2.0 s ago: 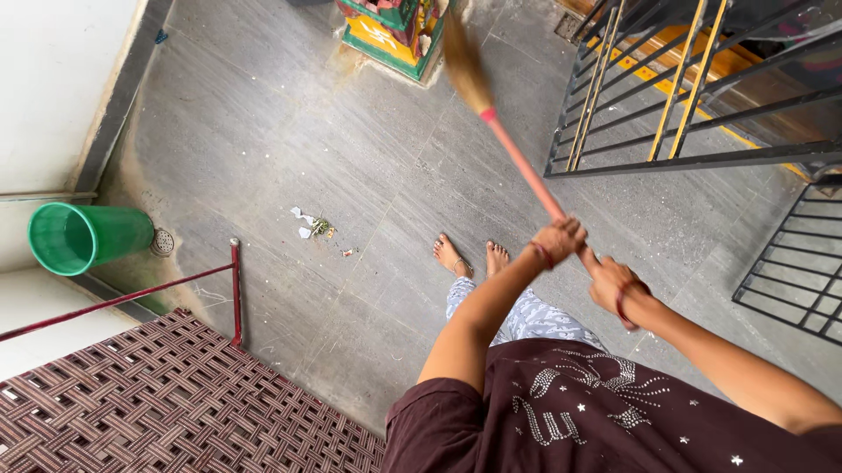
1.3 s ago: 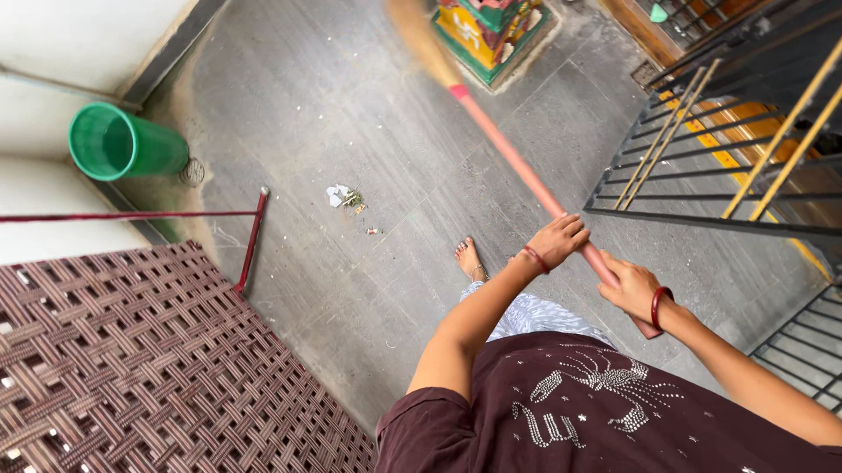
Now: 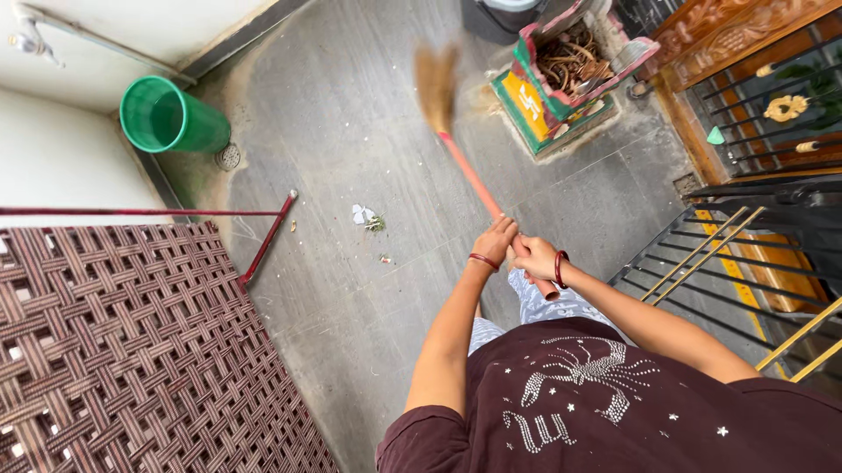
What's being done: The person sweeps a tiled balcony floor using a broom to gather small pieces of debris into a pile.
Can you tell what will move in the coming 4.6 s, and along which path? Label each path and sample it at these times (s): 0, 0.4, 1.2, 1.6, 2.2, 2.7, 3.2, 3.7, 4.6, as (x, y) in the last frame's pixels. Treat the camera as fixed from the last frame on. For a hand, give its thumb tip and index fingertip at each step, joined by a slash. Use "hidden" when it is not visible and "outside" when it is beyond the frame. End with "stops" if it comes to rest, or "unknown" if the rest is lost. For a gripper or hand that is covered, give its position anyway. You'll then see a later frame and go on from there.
grass broom with pink handle: (474, 179) (508, 131) (458, 76) (462, 68) (446, 26) (480, 49) (474, 57) (519, 33) (440, 18)
grey mop bucket with nested purple basket: (504, 13) (504, 13) (504, 13) (504, 13) (504, 13) outside outside outside (280, 147)
left hand: (515, 237)/(519, 223) (564, 208)/(571, 194) (508, 155)/(518, 142) (505, 142)/(514, 134) (487, 18)/(481, 28) outside/(478, 7) outside outside (285, 168)/(289, 175)
right hand: (517, 263)/(518, 256) (586, 238)/(579, 204) (523, 177)/(523, 148) (514, 164)/(517, 140) (550, 126)/(547, 108) (549, 103)/(562, 103) (538, 111)/(552, 112) (606, 99)/(626, 106) (511, 89)/(518, 79)

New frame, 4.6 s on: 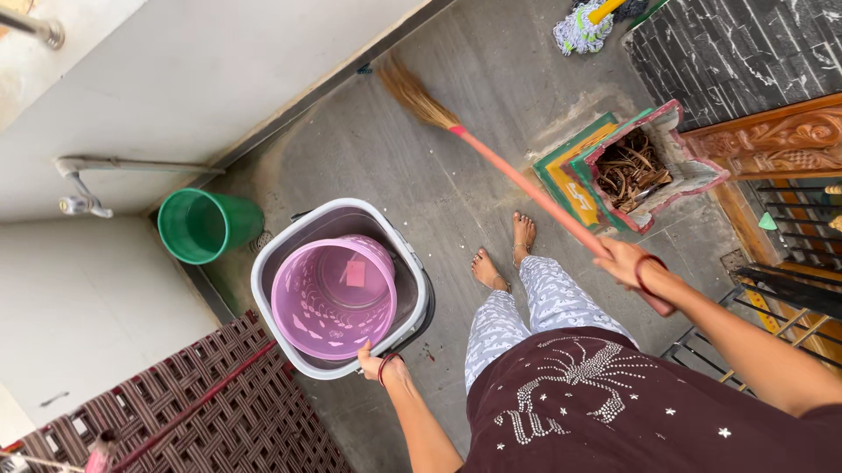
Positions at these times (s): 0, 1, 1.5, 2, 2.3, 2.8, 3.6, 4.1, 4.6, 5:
grass broom with pink handle: (513, 175) (536, 214) (509, 206) (462, 224) (450, 217) (431, 210) (417, 239) (452, 234) (486, 275) (531, 384)
grey mop bucket with nested purple basket: (342, 289) (314, 272) (328, 227) (344, 119) (363, 98) (337, 107) (347, 137) stops
left hand: (364, 340)/(365, 340) (343, 335)/(344, 333) (348, 294)/(349, 293) (363, 195)/(362, 193) (381, 156)/(381, 158) (367, 153)/(369, 159) (357, 178)/(360, 177) (474, 252)/(466, 234) (543, 233)/(531, 222) (554, 327)/(541, 329)
right hand: (598, 263)/(601, 244) (632, 321)/(616, 309) (580, 279)/(580, 282) (560, 276)/(562, 268) (546, 253)/(543, 244) (554, 237)/(542, 223) (558, 254)/(540, 237) (566, 251)/(569, 245) (604, 218)/(597, 211) (565, 298)/(556, 286)

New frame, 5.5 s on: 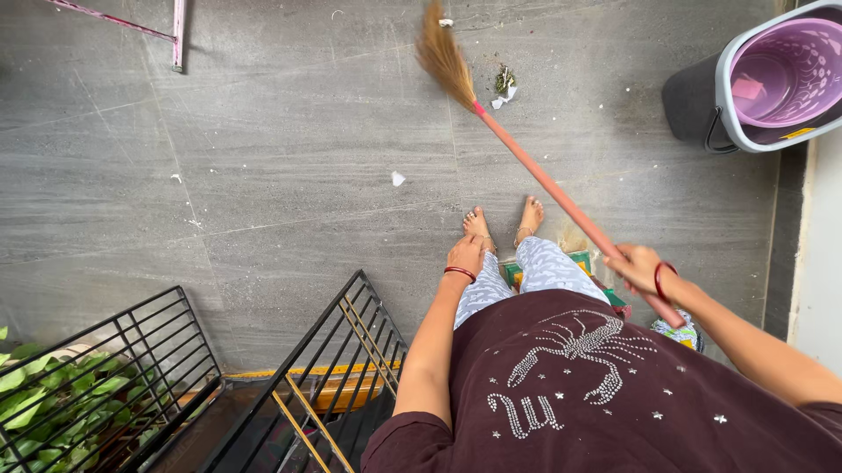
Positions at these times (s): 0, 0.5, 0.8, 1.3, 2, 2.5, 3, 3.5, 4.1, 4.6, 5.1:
grass broom with pink handle: (529, 163) (406, 227) (476, 217) (605, 160) (396, 149) (452, 121) (278, 181) (284, 2) outside (368, 34) (386, 88)
left hand: (484, 249)/(481, 242) (490, 252)/(483, 227) (543, 249)/(536, 234) (561, 232)/(555, 211) (493, 196)/(480, 169) (502, 209)/(509, 187) (356, 199)/(324, 182) (340, 77)/(331, 51) (410, 101)/(428, 69) (328, 136)/(352, 130) (313, 137)/(340, 127)
right hand: (605, 264)/(609, 266) (512, 259)/(522, 244) (576, 257)/(587, 251) (693, 253)/(701, 250) (484, 197)/(498, 199) (503, 219)/(512, 217) (348, 209)/(357, 210) (343, 81)/(347, 87) (408, 86)/(406, 93) (295, 149)/(308, 153) (316, 181)/(329, 189)

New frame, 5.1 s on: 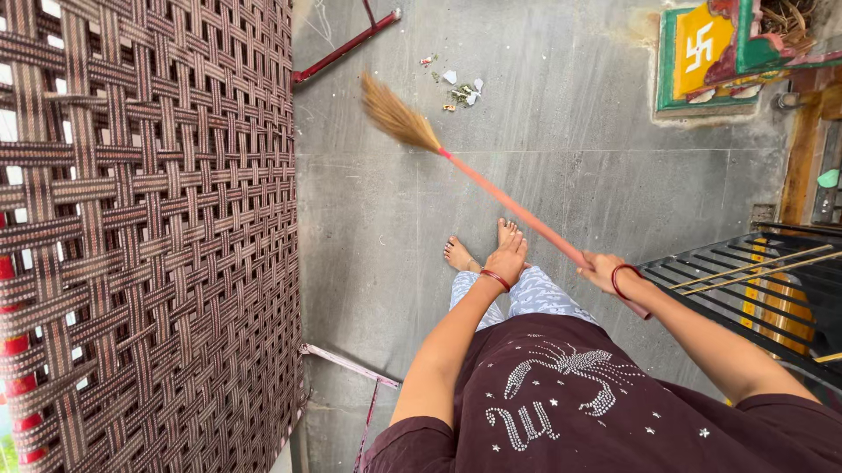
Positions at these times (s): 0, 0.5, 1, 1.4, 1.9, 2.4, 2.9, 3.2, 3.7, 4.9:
grass broom with pink handle: (493, 191) (546, 154) (559, 197) (597, 119) (631, 161) (553, 186) (530, 172) (487, 144) (563, 149) (517, 161)
small pile of leaf and paper debris: (464, 93) (498, 75) (497, 76) (528, 12) (500, 30) stops
left hand: (529, 266)/(525, 238) (578, 238)/(585, 208) (606, 253)/(618, 234) (637, 223)/(645, 193) (662, 283)/(667, 277) (573, 263)/(577, 262) (559, 262)/(572, 255) (533, 225)/(537, 220) (602, 220)/(605, 215) (606, 196)/(606, 187)
right hand: (576, 271)/(583, 262) (617, 253)/(622, 248) (642, 284)/(645, 278) (680, 216)/(688, 206) (670, 329)/(676, 310) (575, 295)/(573, 295) (574, 314)/(588, 287) (543, 262)/(552, 239) (620, 255)/(625, 233) (651, 215)/(630, 197)

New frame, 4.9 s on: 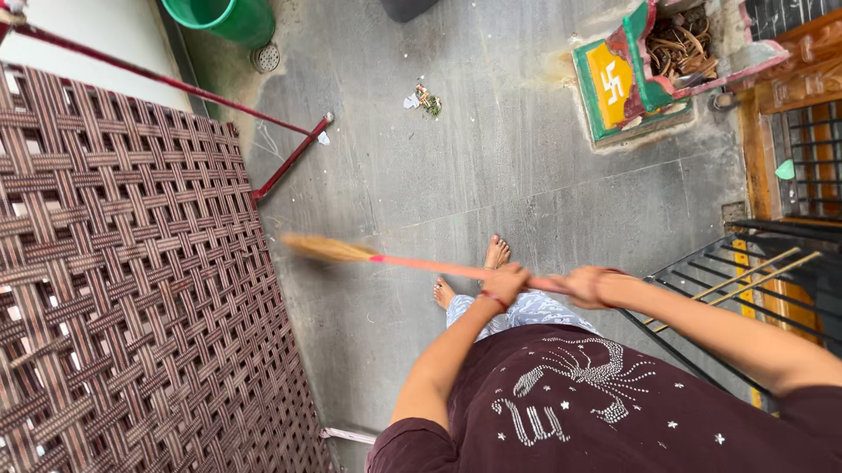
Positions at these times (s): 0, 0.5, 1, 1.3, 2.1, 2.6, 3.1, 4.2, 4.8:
grass broom with pink handle: (441, 268) (431, 231) (487, 299) (469, 383) (508, 356) (545, 458) (554, 370) (410, 356) (417, 340)
left hand: (529, 285)/(528, 275) (491, 258)/(492, 246) (556, 339)/(556, 328) (539, 378)/(540, 372) (567, 394)/(571, 381) (609, 451)/(608, 444) (628, 408)/(628, 398) (476, 377)/(466, 362) (495, 389)/(487, 371)
right hand: (574, 298)/(553, 280) (512, 282)/(509, 275) (600, 377)/(587, 342) (578, 395)/(562, 373) (601, 426)/(599, 396) (641, 463)/(620, 449) (667, 445)/(649, 415) (494, 396)/(484, 382) (525, 412)/(508, 372)

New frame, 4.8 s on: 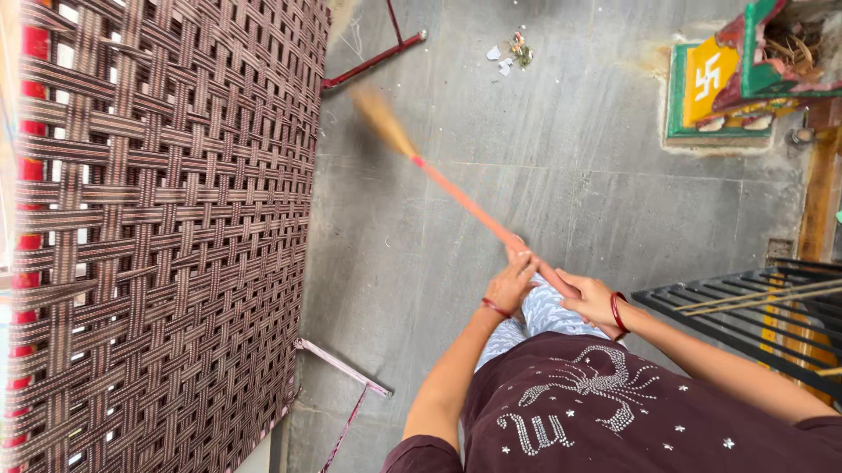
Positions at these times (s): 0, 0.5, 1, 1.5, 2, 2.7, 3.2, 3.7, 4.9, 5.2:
grass broom with pink handle: (471, 206) (476, 137) (458, 154) (473, 105) (494, 7) (474, 33) outside outside outside outside
left hand: (531, 281)/(532, 258) (242, 146)/(185, 129) (155, 113)/(73, 92) (161, 113)/(75, 95) (161, 108)/(79, 100) (161, 111)/(89, 103) (355, 80)/(316, 52) (461, 49)/(472, 4) (453, 20)/(468, 16) (426, 62)/(440, 63)
right hand: (562, 302)/(554, 264) (535, 216)/(529, 197) (548, 219)/(544, 195) (525, 199)/(531, 186) (593, 88)/(583, 57) (493, 127)/(501, 114) outside (487, 46)/(496, 57) outside/(442, 6) (408, 51)/(412, 53)

